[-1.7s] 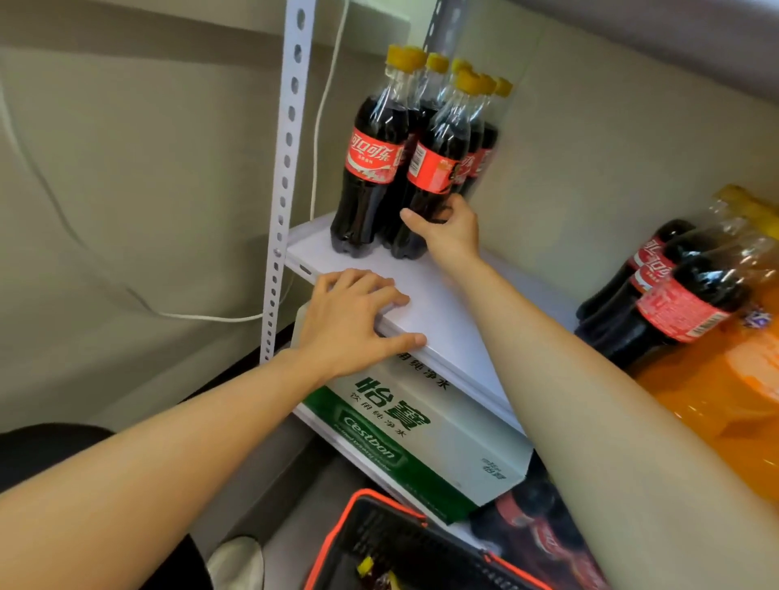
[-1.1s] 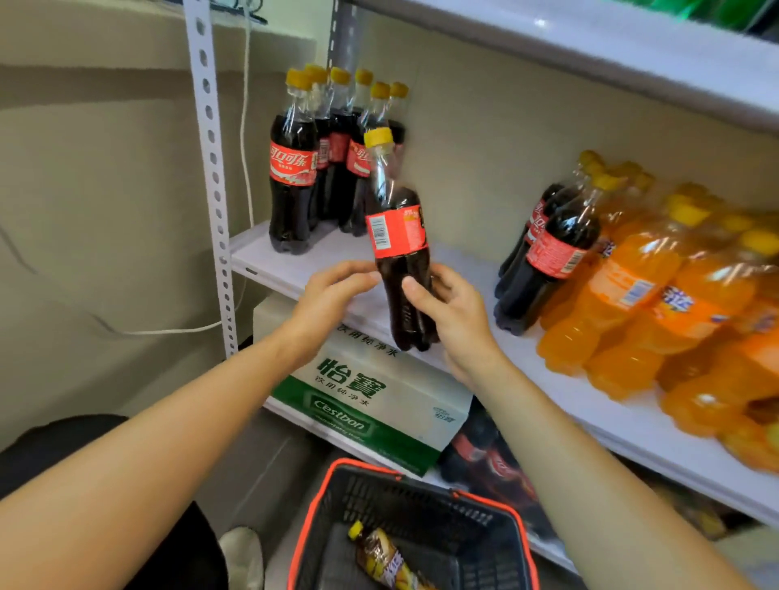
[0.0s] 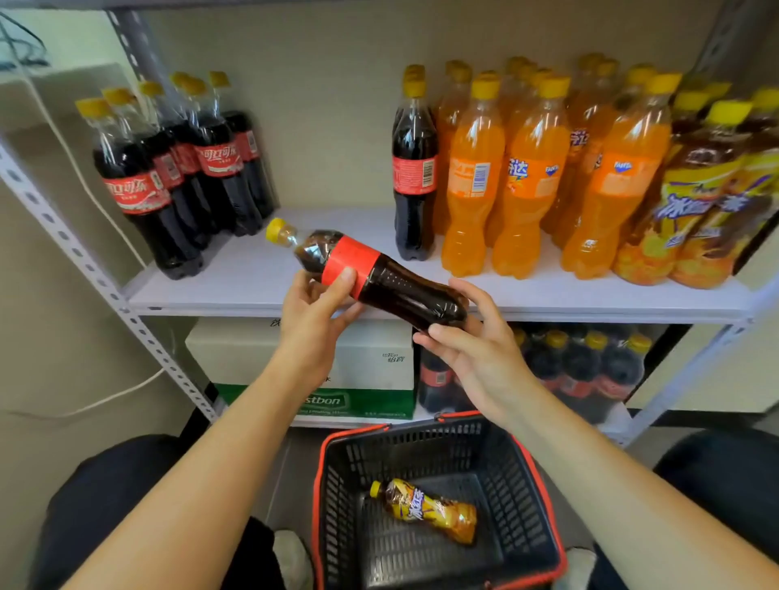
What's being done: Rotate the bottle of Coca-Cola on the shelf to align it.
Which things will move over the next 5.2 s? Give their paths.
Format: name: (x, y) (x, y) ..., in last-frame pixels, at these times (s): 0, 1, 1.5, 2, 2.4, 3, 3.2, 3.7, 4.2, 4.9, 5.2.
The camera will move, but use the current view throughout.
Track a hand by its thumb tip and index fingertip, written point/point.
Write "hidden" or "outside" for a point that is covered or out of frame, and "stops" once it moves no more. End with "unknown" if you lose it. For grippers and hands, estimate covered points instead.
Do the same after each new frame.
Coca-Cola bottle with yellow cap: (371, 277) (360, 282) (353, 274) (347, 272) (361, 301) (380, 359) (385, 362) (409, 382) (367, 323) (356, 291) (360, 291)
left hand: (353, 271)/(343, 268) (349, 281)/(327, 258) (340, 276)/(337, 260) (335, 270)/(335, 250) (380, 316)/(359, 266) (398, 396)/(394, 314) (403, 397)/(402, 319) (423, 396)/(418, 309) (371, 303)/(351, 276) (354, 302)/(311, 250) (352, 290)/(317, 259)
right hand: (431, 331)/(441, 288) (428, 315)/(407, 310) (427, 312)/(405, 304) (419, 324)/(402, 312) (405, 347)/(399, 322) (423, 343)/(415, 307) (441, 311)/(423, 293) (442, 296)/(437, 268) (421, 377)/(405, 339) (394, 355)/(401, 290) (389, 341)/(402, 279)

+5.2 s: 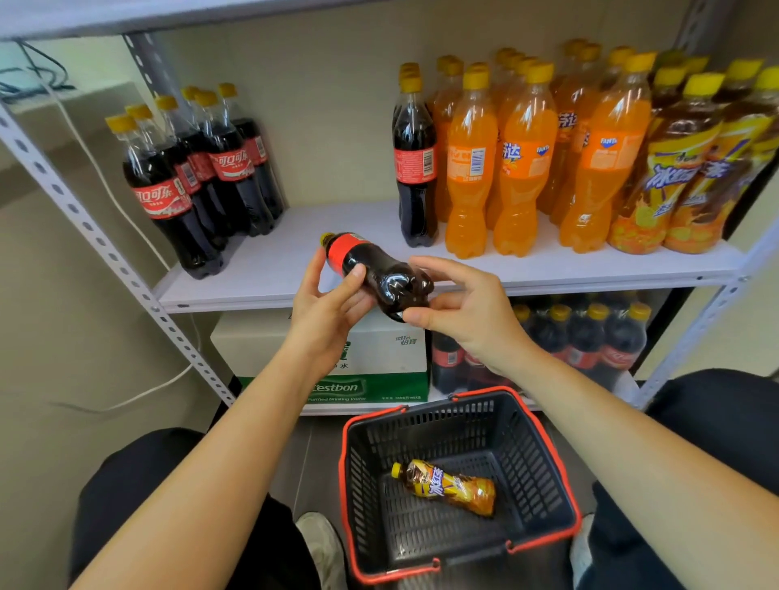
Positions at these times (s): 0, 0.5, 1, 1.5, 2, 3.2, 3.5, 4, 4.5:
Coca-Cola bottle with yellow cap: (372, 273) (369, 268) (356, 258) (357, 200) (360, 172) (370, 141) stops
left hand: (366, 272)/(330, 248) (380, 280)/(325, 239) (367, 272)/(319, 232) (375, 233)/(330, 161) (376, 193)/(333, 141) (382, 192)/(360, 172) (380, 208)/(364, 184) (260, 202)/(223, 193) (276, 207)/(248, 200)
right hand: (403, 314)/(411, 258) (419, 298)/(421, 281) (406, 329)/(404, 281) (418, 313)/(415, 275) (423, 302)/(415, 273) (398, 292)/(386, 263) (397, 291)/(385, 261) (374, 296)/(381, 264) (376, 292)/(379, 261)

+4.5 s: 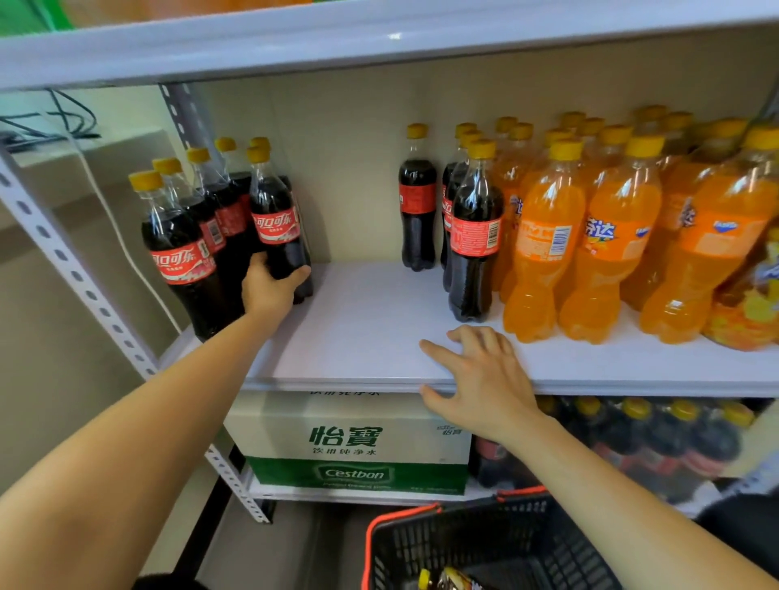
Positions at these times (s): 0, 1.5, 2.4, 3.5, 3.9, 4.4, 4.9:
Coca-Cola bottle with yellow cap: (278, 226) (544, 420) (554, 401) (550, 383) (527, 390) (537, 423) (538, 416)
left hand: (306, 267)/(275, 256) (531, 478)/(509, 430) (555, 474)/(527, 401) (552, 457)/(515, 382) (489, 441)/(473, 365) (492, 476)/(492, 399) (502, 476)/(506, 417)
right hand: (425, 383)/(424, 338) (550, 343)/(532, 319) (567, 319)/(549, 307) (566, 320)/(552, 300) (609, 313)/(603, 274) (621, 340)/(596, 305) (589, 339)/(586, 290)

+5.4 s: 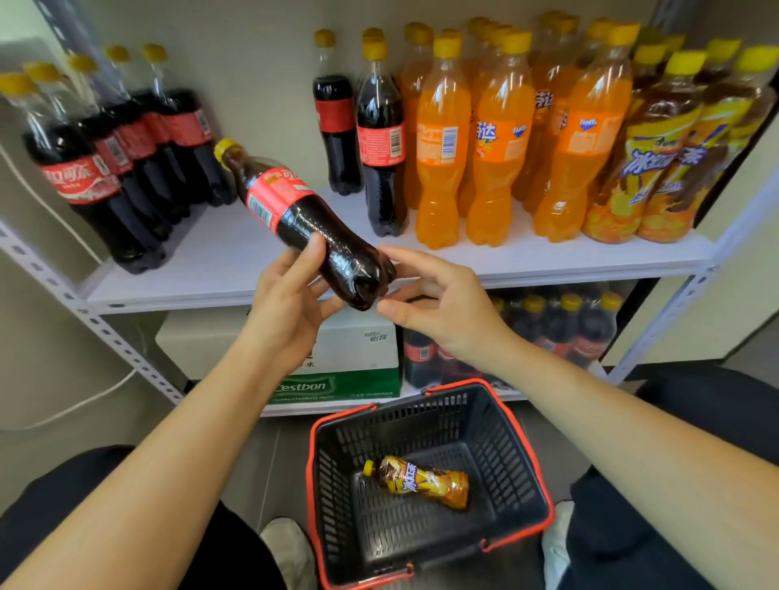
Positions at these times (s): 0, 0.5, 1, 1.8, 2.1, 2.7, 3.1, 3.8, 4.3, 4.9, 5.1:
Coca-Cola bottle with yellow cap: (304, 223) (285, 213) (268, 207) (370, 260) (389, 263) (303, 154) (304, 151) (310, 135) (335, 126) stops
Coca-Cola bottle with yellow cap: (82, 178) (82, 178) (82, 178) (82, 178) (82, 178) (82, 178) (82, 178) (88, 178) (139, 179) (276, 195) (326, 218)
left hand: (321, 236)/(338, 239) (319, 244)/(324, 234) (317, 244)/(307, 231) (383, 324)/(364, 267) (402, 326)/(378, 258) (293, 301)/(279, 271) (234, 261)/(218, 239) (149, 240)/(98, 229) (187, 247)/(151, 225) (287, 280)/(274, 243) (318, 294)/(319, 260)
right hand: (380, 305)/(382, 248) (369, 312)/(370, 251) (379, 280)/(358, 279) (398, 247)/(408, 189) (391, 256)/(404, 177) (284, 145)/(294, 86) (294, 184)/(314, 130) (295, 226)/(308, 202) (304, 230)/(322, 197) (276, 226)/(275, 193) (324, 237)/(329, 207)

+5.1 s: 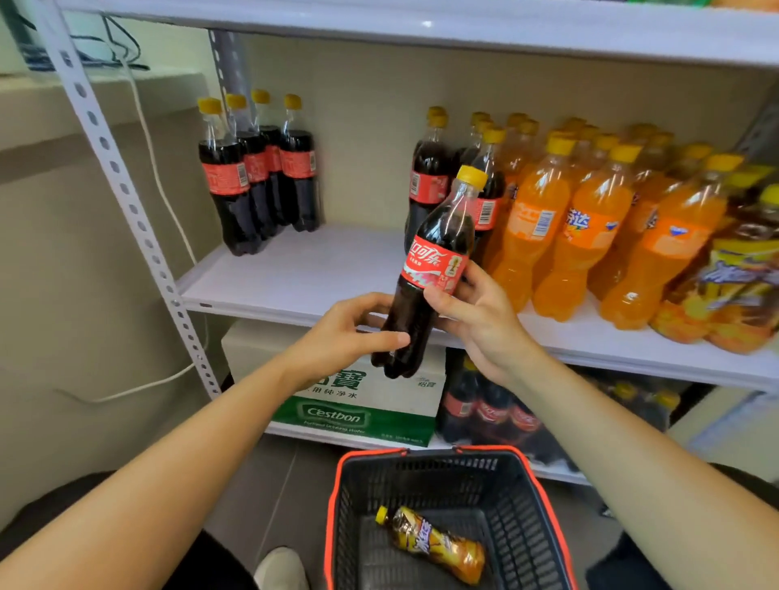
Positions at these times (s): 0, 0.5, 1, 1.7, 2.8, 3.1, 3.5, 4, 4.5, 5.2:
Coca-Cola bottle with yellow cap: (431, 273) (457, 383) (446, 399) (431, 380) (437, 340) (455, 356) (462, 385) (468, 391) (465, 376) (485, 350)
left hand: (402, 337)/(406, 305) (431, 326)/(441, 306) (429, 321)/(425, 322) (419, 325)/(418, 300) (421, 335)/(395, 276) (458, 362)/(432, 280) (447, 338)/(449, 295) (444, 347)/(443, 348) (428, 327)/(435, 294) (452, 380)/(462, 326)
right hand: (425, 289)/(429, 261) (469, 379)/(446, 370) (443, 415)/(443, 392) (413, 448)/(430, 373) (471, 368)/(450, 374) (438, 409)/(448, 354) (442, 422)/(455, 359) (446, 422)/(458, 358) (444, 415)/(460, 352) (479, 367)/(475, 339)

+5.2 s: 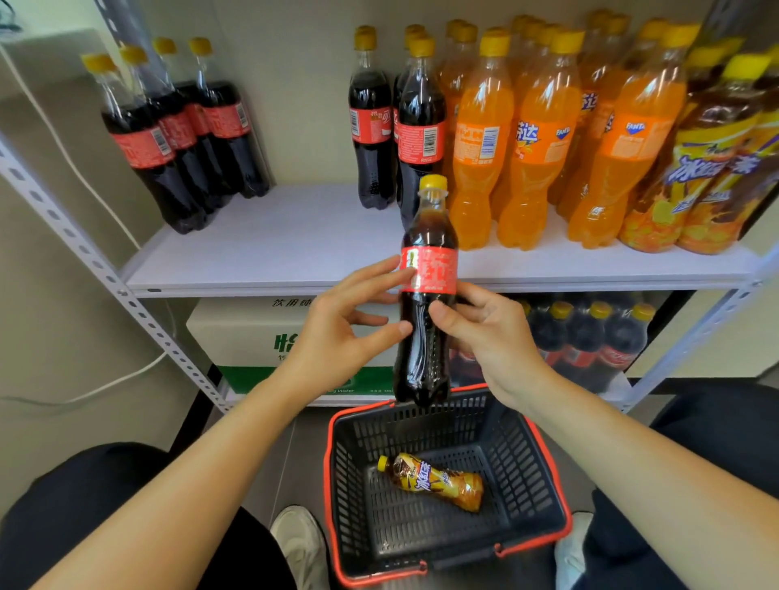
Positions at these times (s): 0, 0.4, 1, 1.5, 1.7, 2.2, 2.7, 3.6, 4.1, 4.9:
Coca-Cola bottle with yellow cap: (427, 288) (484, 259) (504, 279) (500, 261) (486, 257) (432, 272) (345, 192) (371, 142) (376, 138) (376, 138)
left hand: (406, 325)/(408, 267) (438, 358)/(443, 282) (425, 320)/(438, 269) (456, 351)/(451, 280) (446, 351)/(439, 280) (431, 330)/(419, 280) (368, 247)/(346, 222) (393, 179)/(356, 165) (313, 234)/(312, 227) (244, 268)/(235, 248)
right hand: (429, 307)/(426, 280) (489, 270)/(472, 264) (508, 273)/(482, 273) (470, 300)/(502, 257) (456, 306)/(487, 251) (433, 313)/(437, 253) (425, 287)/(422, 257) (415, 301)/(408, 263) (395, 293)/(412, 273) (238, 187)/(257, 164)

